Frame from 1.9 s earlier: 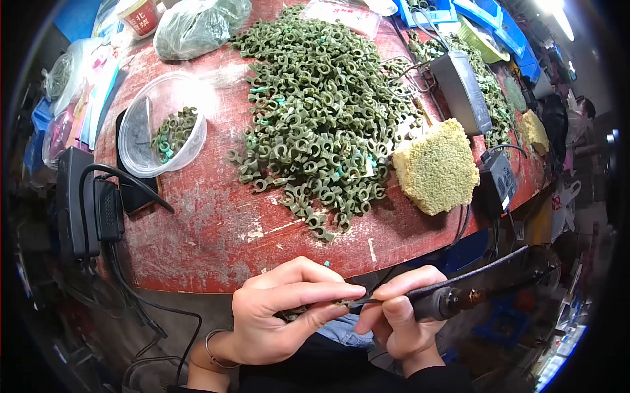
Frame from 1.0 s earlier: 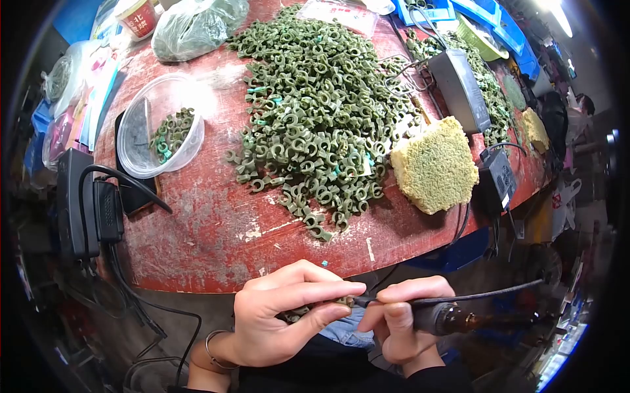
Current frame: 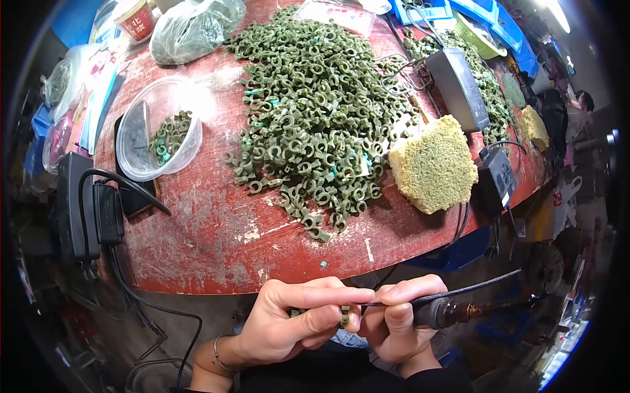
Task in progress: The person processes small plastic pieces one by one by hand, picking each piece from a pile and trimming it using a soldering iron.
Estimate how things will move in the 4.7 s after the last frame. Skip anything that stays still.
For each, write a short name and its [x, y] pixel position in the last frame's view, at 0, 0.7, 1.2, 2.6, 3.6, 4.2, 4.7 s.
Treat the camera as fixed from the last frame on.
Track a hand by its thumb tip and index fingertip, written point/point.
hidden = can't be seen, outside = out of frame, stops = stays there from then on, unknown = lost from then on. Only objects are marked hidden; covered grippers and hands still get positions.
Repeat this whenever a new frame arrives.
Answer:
soldering iron: [453, 312] [455, 320] [454, 319] [443, 275] [355, 266] stops
long thin metal blade: [443, 295] [445, 301] [447, 300] [400, 258] [382, 294] stops
handful of green plastic pieces: [296, 312] [305, 314] [294, 318] [279, 277] [251, 264] stops
small green plastic ring piece: [345, 316] [345, 323] [343, 309] [318, 256] [283, 236] stops
left hand: [333, 312]/[367, 289] [335, 315]/[379, 293] [342, 313]/[356, 287] [314, 260]/[310, 259] [282, 243]/[273, 230] stops
right hand: [397, 314]/[387, 292] [395, 314]/[380, 299] [404, 317]/[392, 295] [397, 272]/[407, 258] [337, 282]/[368, 257] stops

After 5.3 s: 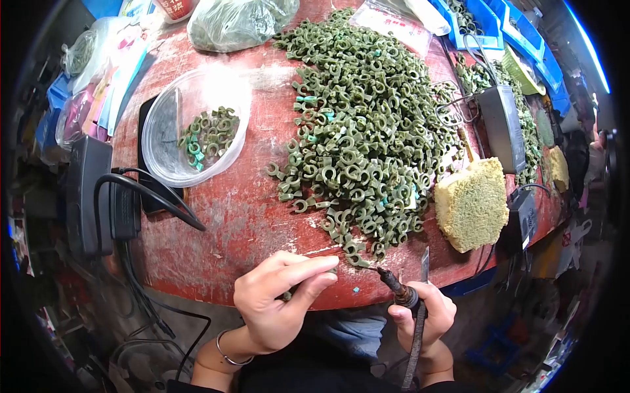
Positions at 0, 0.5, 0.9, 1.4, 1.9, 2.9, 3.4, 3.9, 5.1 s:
soldering iron: [403, 293] [399, 295] [392, 298] [387, 296] [387, 297] [404, 296] [415, 292] [418, 298] [468, 346]
long thin metal blade: [419, 324] [417, 322] [413, 324] [409, 323] [409, 322] [421, 324] [432, 324] [440, 322] [469, 327]
handful of green plastic pieces: [285, 295] [280, 285] [277, 289] [278, 292] [277, 292] [278, 289] [298, 271] [325, 265] [323, 323]
left hand: [331, 276]/[329, 257] [324, 275]/[322, 255] [318, 272]/[314, 268] [316, 273]/[317, 269] [314, 274]/[314, 268] [315, 271]/[313, 261] [340, 267]/[342, 267] [352, 254]/[351, 247] [367, 330]/[381, 312]
right hand: [377, 310]/[406, 286] [374, 311]/[404, 288] [369, 311]/[401, 287] [366, 309]/[399, 288] [367, 308]/[398, 289] [378, 311]/[405, 288] [392, 309]/[410, 287] [398, 318]/[406, 297] [420, 336]/[419, 317]

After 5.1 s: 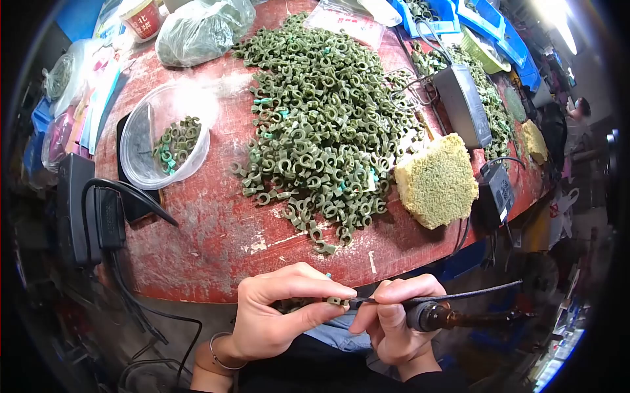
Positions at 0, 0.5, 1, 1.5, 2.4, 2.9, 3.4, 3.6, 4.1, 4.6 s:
soldering iron: [443, 317] [441, 319] [440, 309] [439, 311] [361, 283] [360, 281] [361, 281] [363, 282] [360, 282] [373, 277]
long thin metal blade: [440, 298] [440, 298] [439, 291] [441, 293] [388, 306] [387, 305] [387, 306] [389, 305] [387, 304] [397, 303]
handful of green plastic pieces: [290, 305] [293, 304] [291, 305] [292, 302] [252, 279] stops
small green plastic ring piece: [336, 301] [339, 299] [339, 297] [338, 297] [292, 254] stops
left hand: [336, 310]/[345, 289] [338, 309]/[347, 287] [339, 305]/[344, 285] [333, 306]/[345, 284] [286, 261]/[276, 252] [285, 262]/[277, 252] unknown
right hand: [386, 310]/[384, 291] [385, 313]/[382, 297] [385, 301]/[380, 286] [386, 302]/[390, 280] [343, 299]/[370, 269] [342, 297]/[368, 269] [342, 297]/[368, 270] [343, 297]/[369, 270] [342, 297]/[368, 270] [350, 296]/[374, 269]

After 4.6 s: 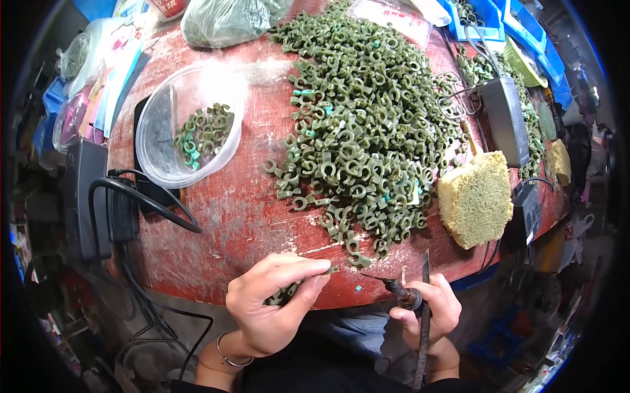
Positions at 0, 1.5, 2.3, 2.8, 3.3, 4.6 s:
soldering iron: [405, 295] [390, 295] [390, 296] [414, 301] [459, 335] [465, 294]
long thin metal blade: [424, 322] [413, 323] [414, 323] [451, 317] [488, 334] [470, 317]
handful of green plastic pieces: [282, 294] hidden [282, 290] [285, 291] [313, 317] [272, 299]
small green plastic ring piece: [332, 270] hidden [330, 265] [338, 283] [358, 313] hidden
right hand: [379, 311]/[407, 286] [371, 307]/[399, 285] [372, 308]/[400, 284] [390, 326]/[395, 291] [456, 373]/[379, 322] [466, 316]/[424, 288]

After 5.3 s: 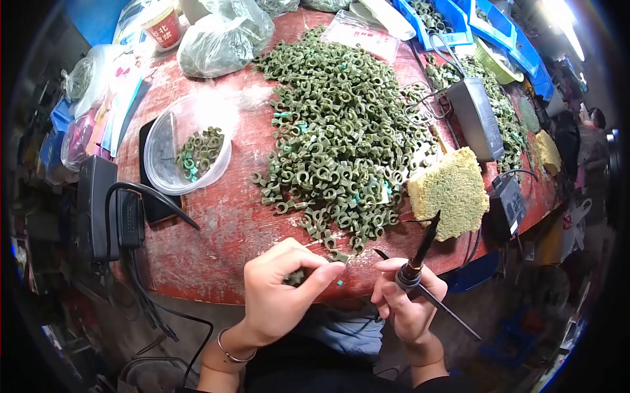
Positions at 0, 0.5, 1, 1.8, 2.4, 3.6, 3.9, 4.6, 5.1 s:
soldering iron: [411, 270] [419, 273] [449, 296] [442, 303] [445, 316] [440, 310] [443, 293] [375, 295] [370, 294]
long thin metal blade: [433, 299] [442, 298] [477, 294] [433, 294] [443, 301] [442, 295] [470, 290] [395, 319] [394, 314]
handful of green plastic pieces: [294, 278] [333, 273] [315, 299] [305, 314] [313, 314] [314, 317] [303, 304] [281, 288] [282, 290]
small green plastic ring piece: hidden [357, 255] [349, 289] [343, 304] [350, 306] [354, 304] [335, 285] [306, 269] [306, 270]
left hand: [331, 267]/[321, 271] [358, 263]/[348, 258] [354, 292]/[355, 278] [349, 309]/[354, 295] [360, 316]/[362, 301] [354, 313]/[368, 287] [338, 294]/[339, 275] [309, 272]/[303, 254] [309, 275]/[303, 252]
right hand: [381, 288]/[380, 266] [390, 294]/[389, 260] [395, 307]/[391, 283] [381, 304]/[369, 298] [386, 313]/[381, 301] [382, 305]/[380, 293] [397, 284]/[412, 269] [355, 310]/[382, 284] [353, 308]/[383, 285]

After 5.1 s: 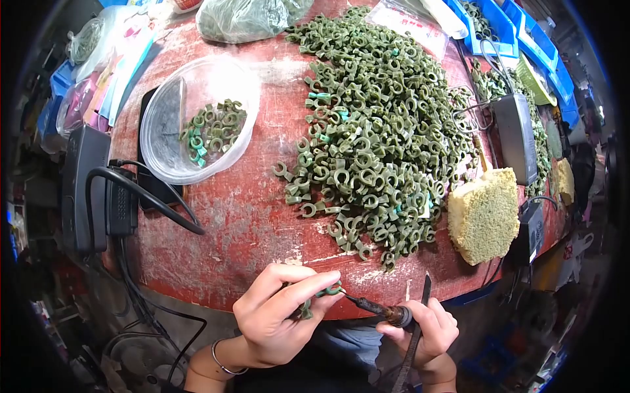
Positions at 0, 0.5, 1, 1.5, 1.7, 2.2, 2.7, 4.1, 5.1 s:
soldering iron: [392, 314] [400, 316] [404, 314] [395, 313] [393, 312] [393, 311] [423, 305] [479, 347] [479, 346]
long thin metal blade: [414, 338] [420, 338] [421, 342] [415, 343] [413, 343] [412, 341] [438, 340] [475, 335] [483, 332]
handful of green plastic pieces: [302, 310] [301, 310] [288, 305] [286, 303] [286, 303] [285, 302] [310, 308] [322, 340] [335, 346]
small green plastic ring piece: hidden hidden hidden hidden hidden hidden hidden [367, 332] [382, 336]
left hand: [333, 293]/[333, 271] [335, 292]/[331, 270] [327, 288]/[334, 280] [324, 284]/[327, 273] [324, 285]/[328, 274] [324, 284]/[327, 273] [325, 278]/[344, 273] [374, 336]/[381, 323] [388, 338]/[392, 325]
right hand: [372, 328]/[407, 306] [374, 330]/[409, 305] [377, 329]/[411, 304] [373, 323]/[407, 303] [372, 321]/[406, 303] [372, 321]/[405, 301] [394, 323]/[421, 300] [421, 347]/[414, 329] [422, 340]/[416, 325]

